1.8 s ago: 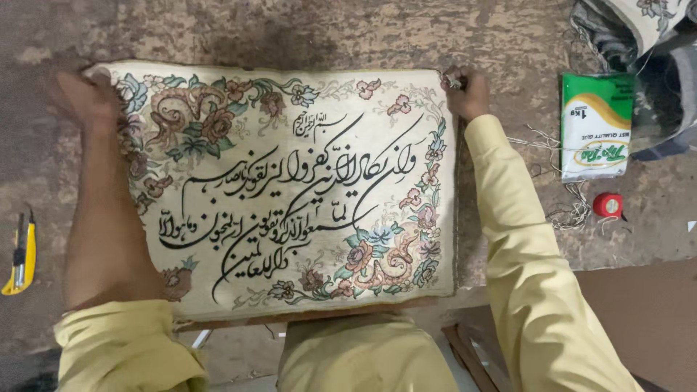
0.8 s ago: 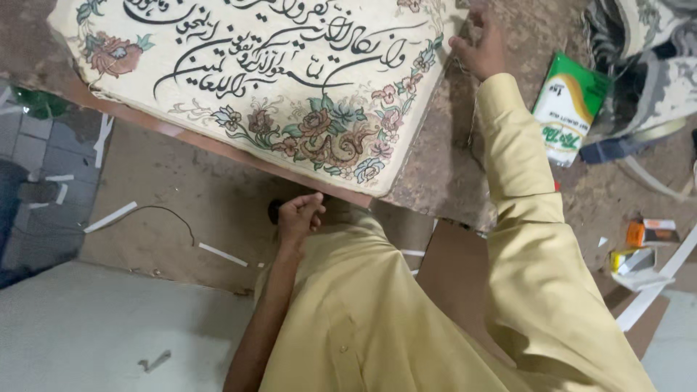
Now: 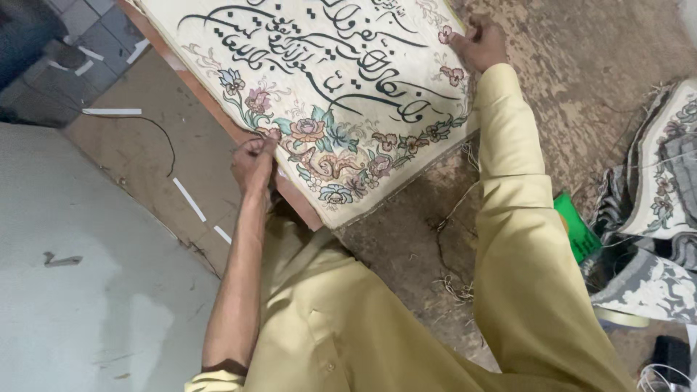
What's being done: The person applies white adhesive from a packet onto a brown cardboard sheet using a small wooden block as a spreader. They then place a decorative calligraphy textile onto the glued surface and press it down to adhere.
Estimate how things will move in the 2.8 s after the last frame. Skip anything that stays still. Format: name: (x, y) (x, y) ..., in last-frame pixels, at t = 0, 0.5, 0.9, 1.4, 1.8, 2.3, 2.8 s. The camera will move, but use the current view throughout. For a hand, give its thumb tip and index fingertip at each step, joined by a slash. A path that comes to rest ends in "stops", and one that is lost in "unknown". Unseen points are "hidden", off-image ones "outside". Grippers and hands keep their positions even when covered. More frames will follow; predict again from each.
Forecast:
calligraphy textile with floral border: (321, 65) (329, 46) (333, 59) (313, 46) (316, 41) (322, 44) (320, 51)
brown cardboard sheet: (218, 114) (218, 114) (218, 114) (200, 86) (214, 100) (182, 43) hidden
left hand: (274, 136)/(271, 149) (245, 131)/(243, 131) outside outside outside (177, 9)/(177, 1) (158, 19)/(171, 14)
right hand: (435, 27)/outside (313, 212)/(327, 178) (327, 223)/(335, 202) (312, 207)/(330, 187) (326, 201)/(334, 187) (322, 196)/(334, 190) (318, 204)/(324, 192)

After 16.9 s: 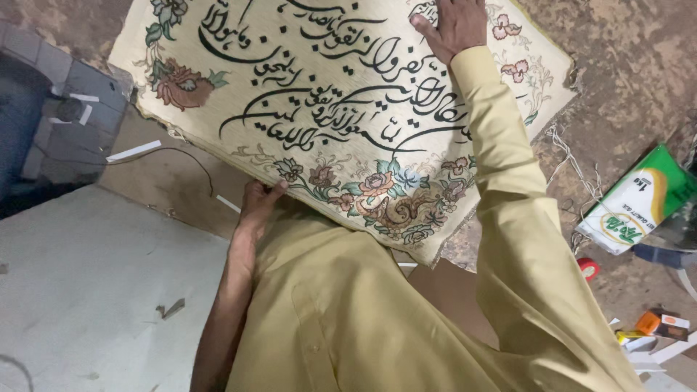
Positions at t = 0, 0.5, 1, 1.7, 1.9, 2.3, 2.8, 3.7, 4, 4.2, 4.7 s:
calligraphy textile with floral border: (343, 93) (345, 87) (344, 85) (355, 71) (353, 69) (356, 70) (347, 80) (340, 90) (338, 88) (338, 85) (344, 85)
left hand: (290, 178)/(290, 171) (292, 176)/(291, 170) (294, 173)/(293, 164) (302, 172)/(302, 169) (304, 171)/(303, 165) (302, 170)/(306, 164) (301, 171)/(304, 166) (294, 177)/(295, 171) (293, 177)/(296, 172) (293, 177)/(295, 173) (297, 176)/(294, 165)

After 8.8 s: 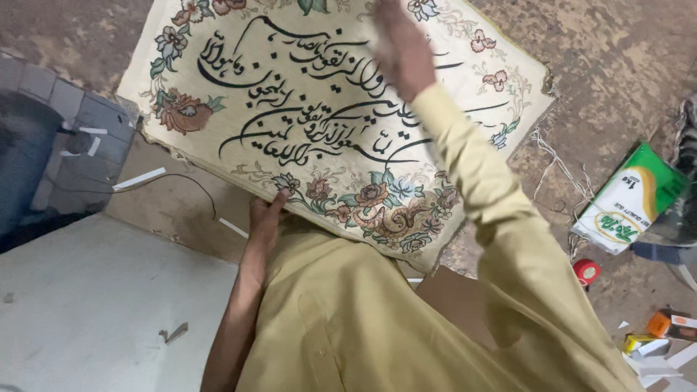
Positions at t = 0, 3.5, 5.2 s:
calligraphy textile with floral border: (335, 112) (341, 106) (357, 108)
left hand: (289, 186)/(288, 180) (293, 191)/(294, 184) (266, 186)/(261, 174)
right hand: (364, 43)/outside (310, 198)/(282, 168) unknown

